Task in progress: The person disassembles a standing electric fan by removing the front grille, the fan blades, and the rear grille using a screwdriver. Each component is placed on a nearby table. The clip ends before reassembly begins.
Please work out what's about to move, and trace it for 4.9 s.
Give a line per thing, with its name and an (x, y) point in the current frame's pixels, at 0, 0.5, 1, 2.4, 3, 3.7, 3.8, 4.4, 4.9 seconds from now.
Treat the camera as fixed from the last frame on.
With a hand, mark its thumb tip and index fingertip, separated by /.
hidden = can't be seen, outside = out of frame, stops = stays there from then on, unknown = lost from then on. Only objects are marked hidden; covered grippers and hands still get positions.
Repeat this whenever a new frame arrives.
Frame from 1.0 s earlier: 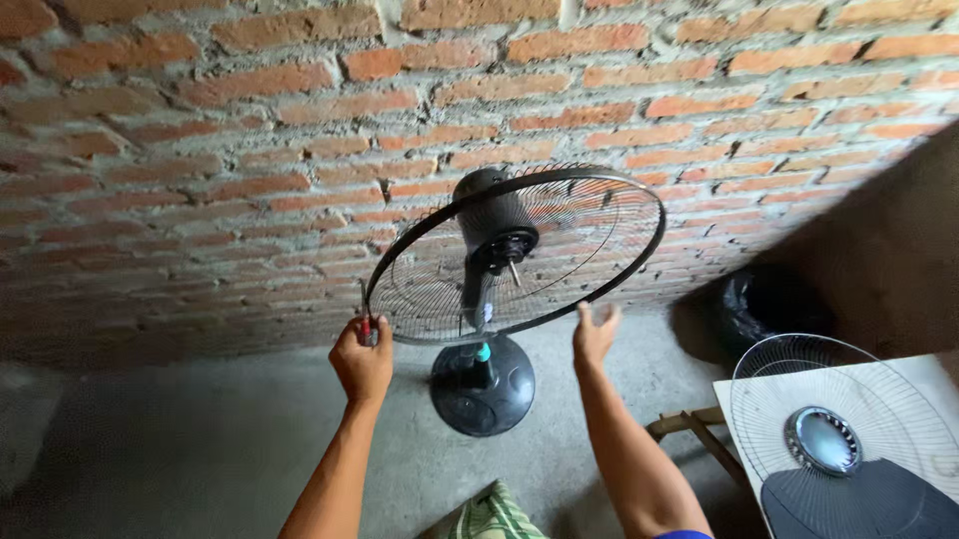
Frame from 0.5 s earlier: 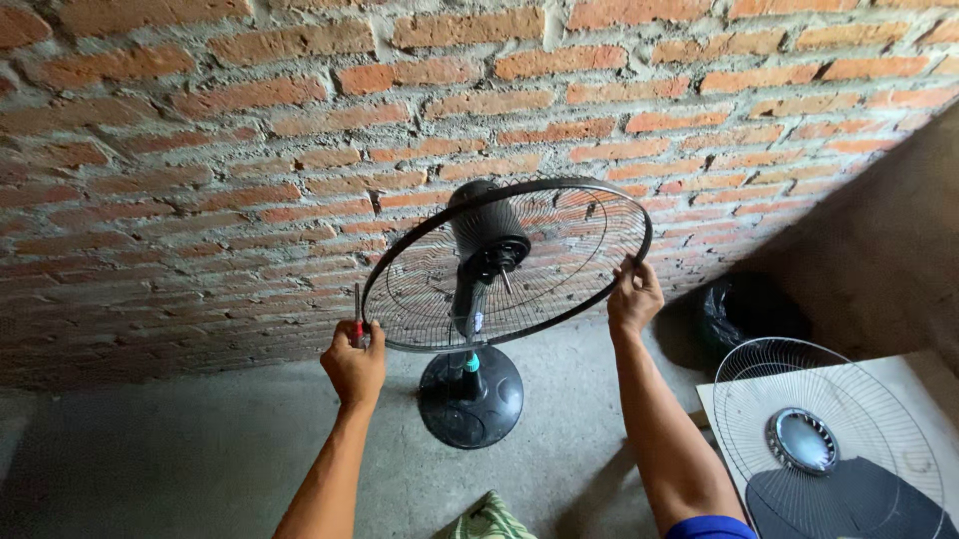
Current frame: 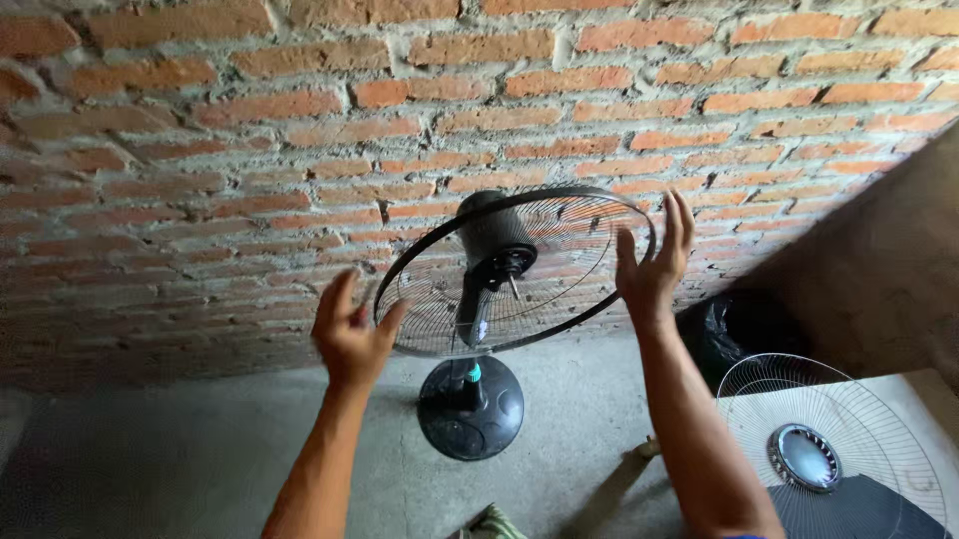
red-handled screwdriver: (361, 310) (403, 265) (405, 260) (392, 222) (385, 233) (359, 298) (361, 298) (362, 303) (350, 363)
black standing fan with rear grille: (506, 273) (500, 266) (501, 264) (501, 263) (505, 265) (500, 266) (499, 264) (495, 265) (476, 271)
left hand: (402, 301)/(358, 274) (414, 259)/(402, 239) (412, 252)/(399, 245) (423, 259)/(406, 250) (423, 266)/(396, 235) (376, 301)/(364, 308) (375, 300)/(364, 308) (382, 305)/(368, 306) (383, 349)/(354, 349)
right hand: (624, 228)/(669, 197) (605, 184)/(605, 171) (603, 183)/(602, 177) (600, 189)/(602, 178) (612, 208)/(633, 174) (641, 236)/(644, 232) (641, 238)/(644, 233) (641, 237)/(645, 231) (642, 264)/(659, 246)

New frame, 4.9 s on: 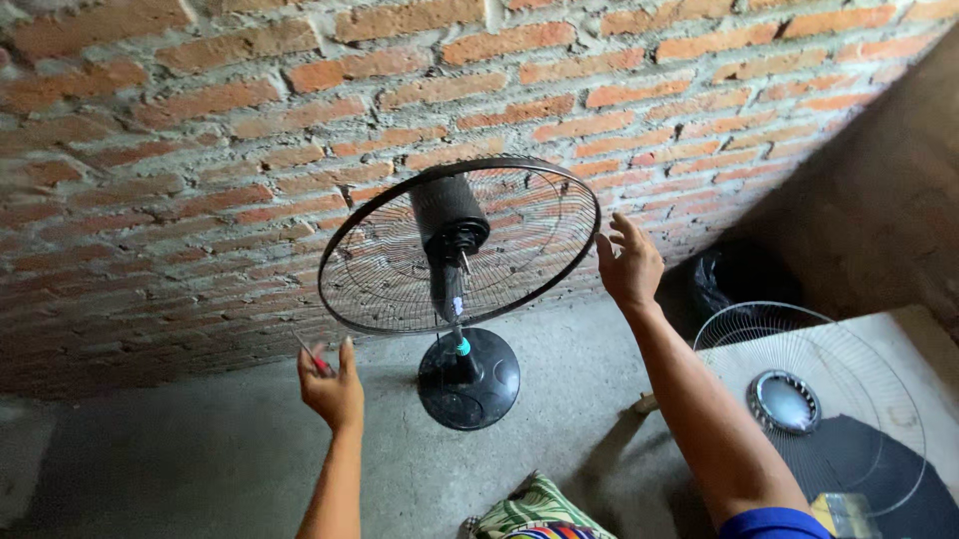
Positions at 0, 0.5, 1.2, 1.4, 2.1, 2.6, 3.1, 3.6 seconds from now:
red-handled screwdriver: (315, 358) (443, 419) (583, 453) (619, 461) (632, 475) (636, 473) (658, 481) (647, 461)
left hand: (346, 342)/(318, 344) (460, 420)/(445, 421) (592, 470)/(583, 459) (628, 480)/(618, 469) (641, 493)/(634, 481) (647, 492)/(638, 482) (664, 501)/(656, 489) (655, 483)/(649, 470)
right hand: (598, 235)/(614, 215) (641, 293)/(654, 282) (792, 462)/(797, 460) (844, 523)/(847, 524) outside outside outside outside

